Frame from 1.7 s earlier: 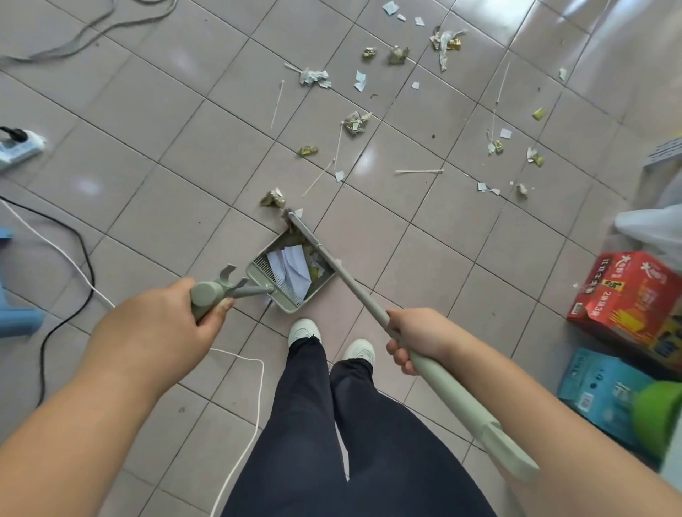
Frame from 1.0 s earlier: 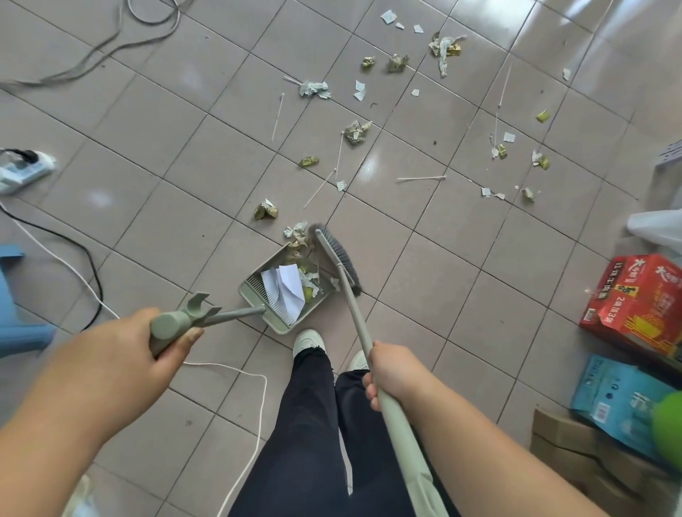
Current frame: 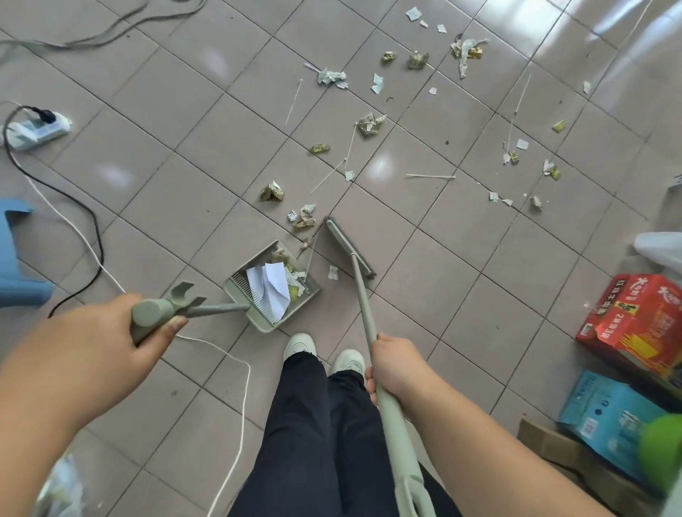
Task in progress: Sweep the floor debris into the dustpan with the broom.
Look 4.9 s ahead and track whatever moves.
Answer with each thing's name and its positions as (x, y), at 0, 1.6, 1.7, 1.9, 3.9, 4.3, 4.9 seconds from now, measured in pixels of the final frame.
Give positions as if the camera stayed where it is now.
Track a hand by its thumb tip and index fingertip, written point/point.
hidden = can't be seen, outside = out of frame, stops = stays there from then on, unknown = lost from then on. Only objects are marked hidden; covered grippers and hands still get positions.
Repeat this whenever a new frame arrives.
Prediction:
green broom with gray bristles: (368, 318) (203, 268) (203, 268) (219, 265) hidden (263, 241) (263, 250)
green long-handled dustpan: (258, 298) (170, 284) (160, 278) (154, 266) (167, 245) (173, 245) (169, 257)
left hand: (172, 317)/(146, 331) (49, 333)/(42, 339) (52, 326)/(42, 343) (50, 306)/(38, 338) (98, 268)/(81, 294) (117, 261)/(105, 282) (145, 260)/(129, 284)
right hand: (381, 345)/(366, 340) (225, 309)/(226, 298) (226, 304)/(228, 299) (242, 303)/(245, 299) unknown

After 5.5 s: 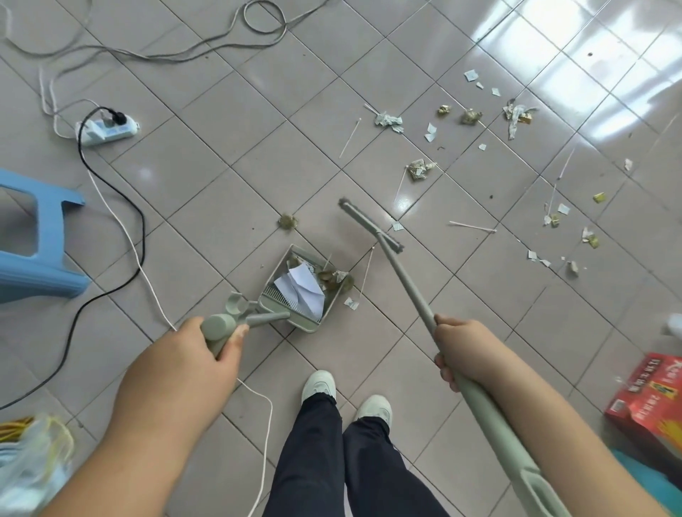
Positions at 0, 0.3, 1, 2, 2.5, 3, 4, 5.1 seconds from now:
green broom with gray bristles: (420, 304) (393, 309) (373, 348) (374, 417) (348, 291) (318, 309) (442, 298) hidden
green long-handled dustpan: (293, 304) (283, 307) (287, 333) (279, 399) (242, 350) (249, 303) (438, 247) (463, 140)
left hand: (242, 319)/(219, 338) (228, 333)/(206, 346) (230, 371)/(202, 395) (232, 453)/(205, 474) (183, 390)/(167, 411) (189, 318)/(172, 346) (404, 231)/(380, 260) (448, 144)/(422, 164)
right hand: (444, 327)/(426, 312) (404, 339)/(393, 341) (405, 385)/(389, 359) (411, 464)/(382, 456) (363, 322)/(348, 316) (333, 343)/(325, 344) (461, 335)/(441, 323) unknown

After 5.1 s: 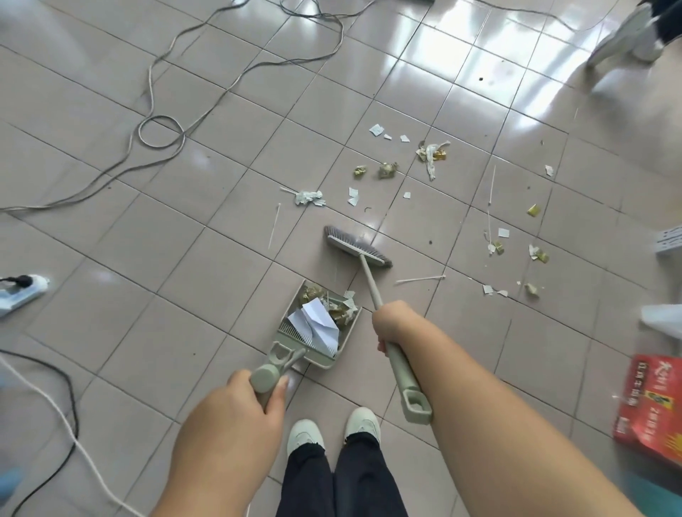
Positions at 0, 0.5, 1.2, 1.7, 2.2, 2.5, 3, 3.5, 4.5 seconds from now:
green broom with gray bristles: hidden (402, 322) (410, 369) (385, 361) (412, 372) (392, 404) (461, 367) (480, 328) (489, 341)
green long-handled dustpan: (307, 341) (314, 352) (305, 365) (304, 376) (299, 379) (303, 379) (347, 349) (423, 332) (466, 297)
left hand: (285, 364)/(264, 390) (298, 349)/(270, 372) (292, 361)/(262, 381) (260, 401)/(232, 425) (249, 418)/(221, 444) (252, 409)/(226, 428) (326, 344)/(298, 363) (415, 314)/(389, 325) (457, 288)/(425, 300)

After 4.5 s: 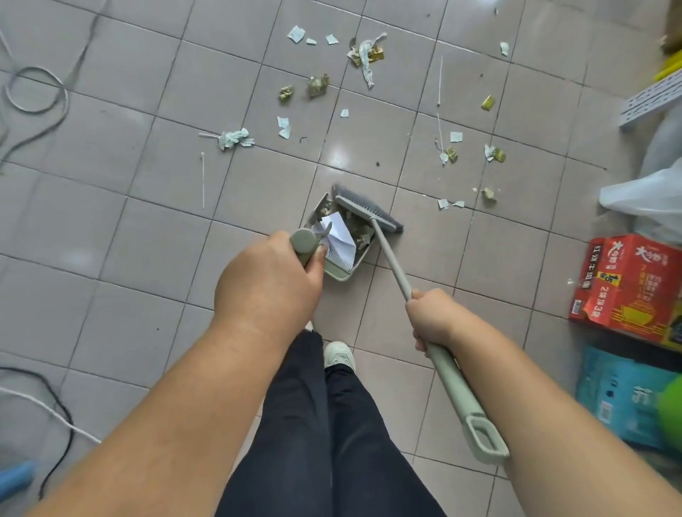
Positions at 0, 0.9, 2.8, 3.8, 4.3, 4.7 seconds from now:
green broom with gray bristles: (400, 275) (504, 224) (540, 203) (520, 191) (541, 138) (465, 150)
green long-handled dustpan: (336, 245) (470, 142) (549, 106) (496, 109) (464, 101) (415, 94)
left hand: (320, 238)/(292, 257) (463, 133)/(432, 150) (538, 96)/(498, 109) (457, 103)/(421, 119) (427, 100)/(391, 123) (373, 94)/(342, 117)
right hand: (417, 305)/(402, 307) (522, 242)/(498, 246) (551, 229)/(538, 234) (532, 215)/(525, 218) (550, 164)/(541, 168) (481, 177)/(472, 187)

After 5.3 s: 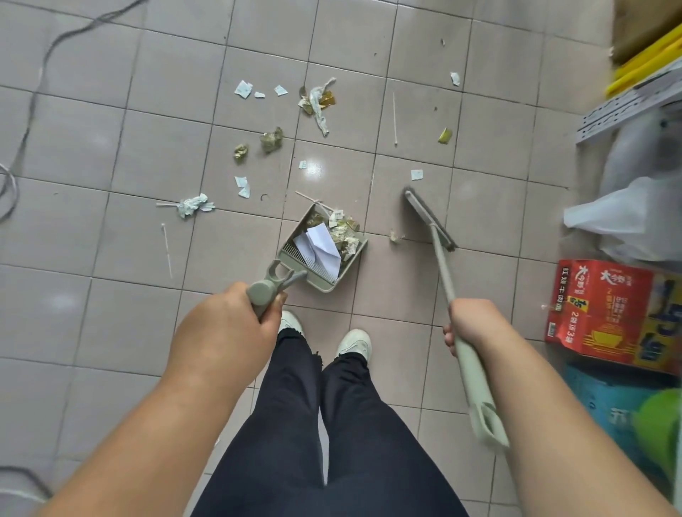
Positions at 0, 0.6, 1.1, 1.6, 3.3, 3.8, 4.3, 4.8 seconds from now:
green broom with gray bristles: (447, 279) (345, 302) (331, 301) (274, 333) hidden (153, 236) (182, 184) (188, 258)
green long-handled dustpan: (314, 261) (252, 306) (201, 308) (189, 301) (26, 347) (28, 336) (37, 316) (35, 314)
crumpled white paper scrap: (193, 205) (193, 205) (193, 205) (193, 205) hidden (132, 196) (132, 196) (94, 240)
small gold wrapper ball: (241, 152) (241, 152) (241, 152) (241, 152) (241, 152) (241, 152) (241, 152) (161, 204)
left hand: (279, 286)/(252, 306) (234, 313)/(208, 329) (191, 318)/(160, 336) (186, 313)/(163, 329) outside outside (1, 343)/(0, 369) outside
right hand: (456, 314)/(444, 314) (357, 337)/(350, 341) (348, 332)/(337, 338) (283, 361)/(277, 370) unknown

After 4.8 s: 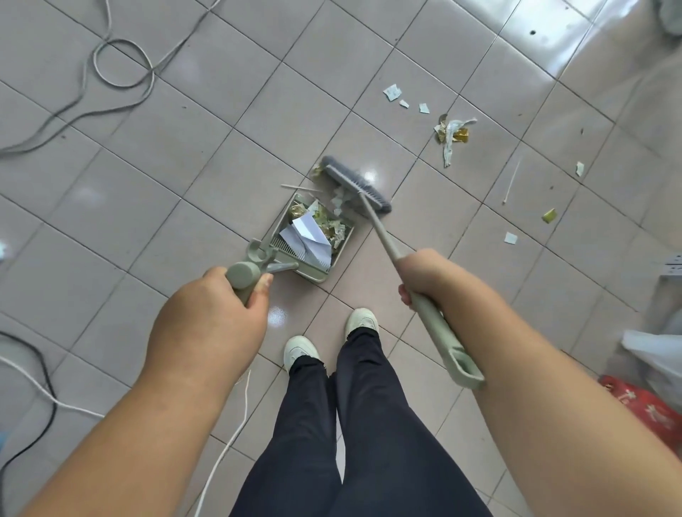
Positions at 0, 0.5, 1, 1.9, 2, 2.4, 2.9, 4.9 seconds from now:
green broom with gray bristles: (388, 245) (373, 204) (323, 244) (382, 289) (372, 298) (370, 332) (431, 358) (346, 377)
green long-handled dustpan: (304, 250) (292, 257) (254, 273) (264, 296) (267, 302) (285, 328) (330, 376) (269, 413)
small gold wrapper ball: (318, 171) (273, 183) hidden hidden hidden hidden hidden hidden
left hand: (264, 267)/(238, 292) (256, 274)/(230, 301) (206, 297)/(183, 330) (243, 329)/(218, 356) (247, 334)/(222, 360) (262, 343)/(235, 368) (281, 400)/(257, 421) (238, 442)/(218, 469)
right hand: (408, 267)/(401, 278) (392, 225)/(383, 233) (344, 265)/(341, 278) (403, 316)/(393, 321) (394, 327)/(386, 334) (399, 353)/(390, 366) (460, 369)/(451, 382) (367, 405)/(361, 419)

